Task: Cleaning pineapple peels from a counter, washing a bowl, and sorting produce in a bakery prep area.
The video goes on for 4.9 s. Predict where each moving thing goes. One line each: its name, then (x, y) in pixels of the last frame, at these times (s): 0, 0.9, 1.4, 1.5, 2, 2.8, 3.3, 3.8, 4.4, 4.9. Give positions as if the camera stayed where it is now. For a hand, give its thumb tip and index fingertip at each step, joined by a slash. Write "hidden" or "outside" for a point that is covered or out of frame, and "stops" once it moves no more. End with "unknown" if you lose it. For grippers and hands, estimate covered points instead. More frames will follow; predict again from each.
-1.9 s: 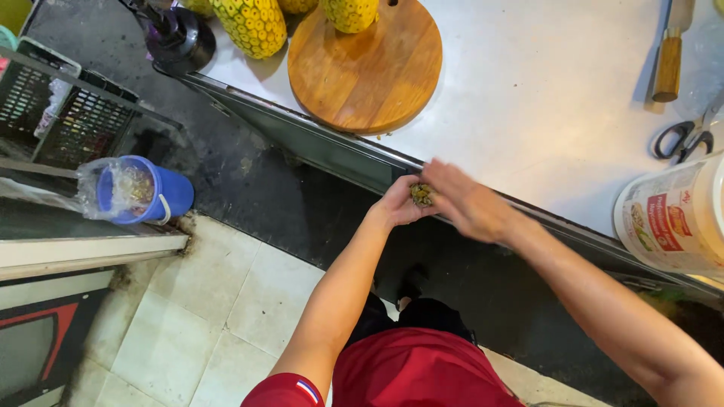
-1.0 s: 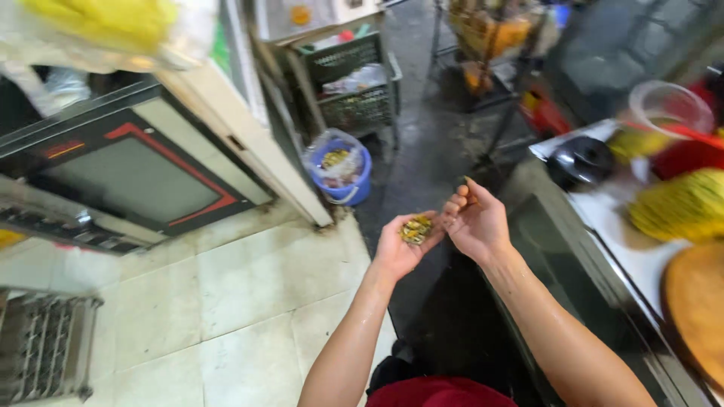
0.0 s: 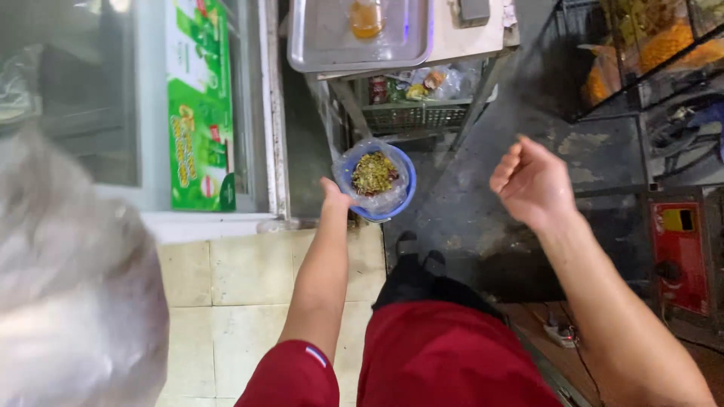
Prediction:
left hand: (327, 174)/(349, 173) outside outside outside outside outside outside outside outside outside
right hand: (526, 139)/(522, 153) outside outside outside outside outside outside outside outside outside

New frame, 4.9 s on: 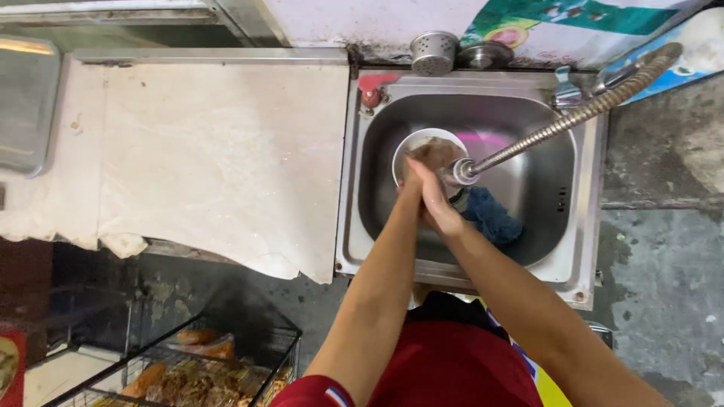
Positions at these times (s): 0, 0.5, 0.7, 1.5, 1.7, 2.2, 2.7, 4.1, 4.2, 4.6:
white bowl: (430, 164) (430, 164) (430, 164) (437, 173) (440, 172) (446, 177) (439, 174) (435, 158) (437, 163) (443, 190)
blue dishcloth: (491, 216) (491, 216) (489, 214) (482, 208) (477, 220) (432, 181) (433, 199) (425, 184) (428, 184) (449, 156)
left hand: (427, 150)/(429, 146) (509, 232)/(488, 224) (493, 214)/(502, 214) (420, 177)/(413, 171) (424, 184)/(418, 168) (424, 158)/(422, 158) (413, 153)/(414, 150) (410, 143)/(396, 147) (418, 146)/(400, 145) (411, 164)/(409, 158)
right hand: (415, 158)/(406, 167) (406, 163)/(413, 164) (407, 171)/(413, 167) (489, 237)/(477, 210) (473, 223)/(475, 198) (429, 193)/(423, 172) (421, 192)/(422, 174) (435, 196)/(425, 179) (438, 200)/(427, 186) (458, 189)/(442, 169)

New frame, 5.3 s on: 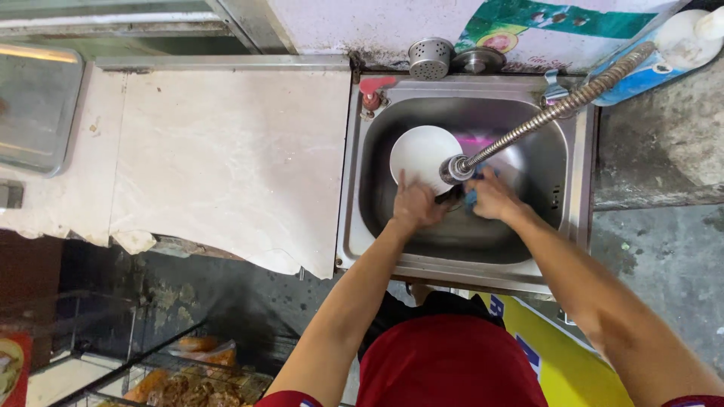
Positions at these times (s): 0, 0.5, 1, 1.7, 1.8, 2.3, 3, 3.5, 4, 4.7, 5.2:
white bowl: (427, 161) (424, 172) (417, 190) (416, 194) (419, 194) (427, 159) (438, 166) (456, 165) (416, 142) (310, 204) (87, 341)
blue dishcloth: (475, 188) (438, 200) (444, 180) (417, 169) (432, 172) (494, 174) (485, 179) stops
flexible metal faucet hose: (551, 112) (551, 112) (551, 112) (551, 112) (551, 112) (551, 112) (546, 115) (532, 104) (539, 104) (539, 104) hidden
chrome tap lever: (554, 89) (554, 89) (554, 89) (554, 89) (554, 89) (554, 89) (554, 89) (554, 89) (558, 80) (530, 135) hidden
left hand: (436, 193)/(422, 184) (412, 156)/(412, 178) (405, 166)/(408, 178) (416, 173)/(423, 181) (426, 175)/(431, 182) (432, 203)/(429, 194) (411, 166)/(407, 159) (439, 157)/(436, 157) (391, 163)/(407, 114) (297, 239)/(273, 200) (113, 359)/(37, 371)
right hand: (480, 208)/(468, 187) (431, 205)/(443, 185) (437, 156)/(428, 155) (424, 164)/(417, 155) (437, 164)/(426, 157) (487, 180)/(503, 153) (450, 163)/(448, 150) (440, 150)/(437, 136) (534, 93)/(544, 64) (473, 186)/(483, 174) (95, 331)/(96, 314)

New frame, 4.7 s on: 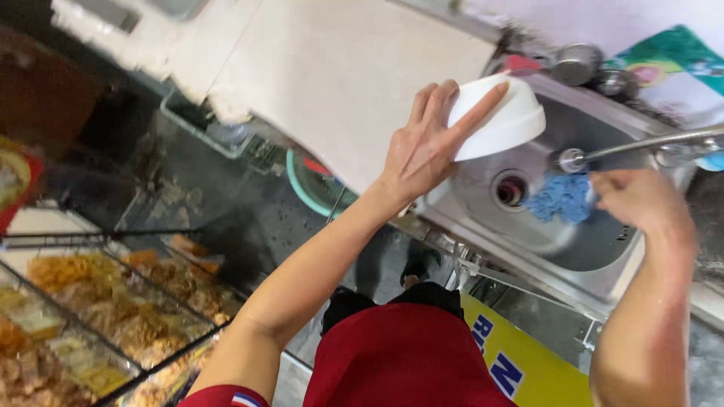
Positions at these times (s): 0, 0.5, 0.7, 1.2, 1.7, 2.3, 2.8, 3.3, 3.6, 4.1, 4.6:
white bowl: (496, 116) (204, 162) (205, 175) (327, 186) (336, 185) (326, 183) hidden hidden hidden hidden hidden
left hand: (446, 150)/(498, 89) (207, 193)/(173, 161) (196, 217)/(155, 180) (210, 285)/(202, 274) (232, 281)/(228, 274) (199, 246)/(201, 243) (8, 177)/outside outside outside unknown
right hand: (591, 180)/(598, 176) (225, 153)/(219, 143) (244, 155)/(237, 151) (336, 171)/(332, 171) (351, 183)/(345, 181) (317, 190)/(319, 190) (62, 164)/(68, 162) outside outside outside outside

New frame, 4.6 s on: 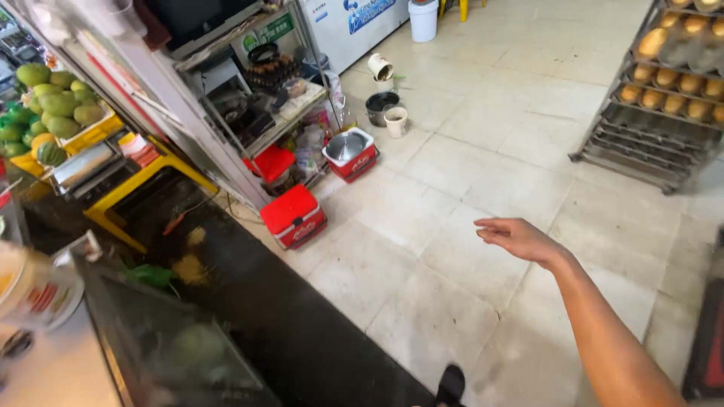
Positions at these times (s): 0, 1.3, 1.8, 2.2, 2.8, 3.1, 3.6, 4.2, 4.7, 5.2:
right hand: (484, 239)/(474, 226) outside/(543, 2) outside outside outside outside outside outside outside outside

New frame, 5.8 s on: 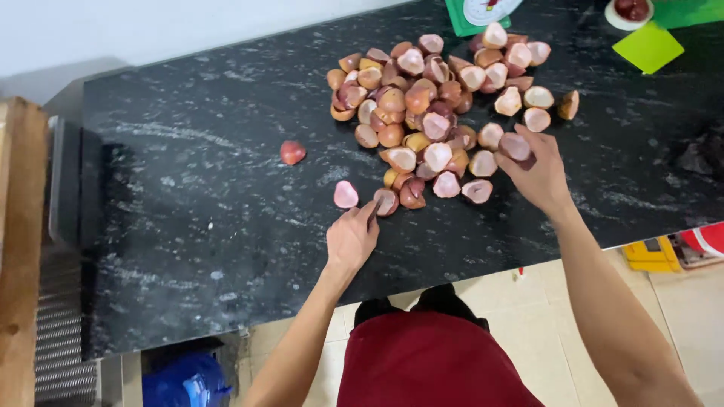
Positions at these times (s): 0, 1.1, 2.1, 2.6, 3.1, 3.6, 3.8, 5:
white soup spoon: (369, 217) (291, 233) stops
stack of passion fruit shells: (515, 147) (481, 177) (504, 127) (502, 127) (504, 127) (504, 128) (494, 108) (443, 156)
pink passion fruit half shell: (345, 194) (344, 184) (340, 182) (340, 182) (347, 183) (408, 165) (410, 164) (378, 190)
dark red passion fruit half shell: (292, 151) (292, 151) (296, 152) (336, 162) (347, 179) (409, 159) (411, 160) (370, 195)
pale-lined passion fruit half shell: (386, 201) (386, 201) (386, 201) (386, 201) (386, 201) hidden hidden (381, 182)
left hand: (373, 221)/(373, 204) (364, 203)/(362, 175) (306, 150)/(297, 141) (330, 158)/(335, 148) (364, 186)/(351, 160) (426, 169)/(424, 137) (425, 172)/(421, 138) (391, 194)/(375, 168)
right hand: (499, 158)/(519, 127) (471, 189)/(477, 162) (490, 142)/(507, 107) (488, 142)/(506, 107) (489, 142)/(507, 107) (490, 140)/(512, 104) (474, 124)/(498, 82) (431, 176)/(440, 134)

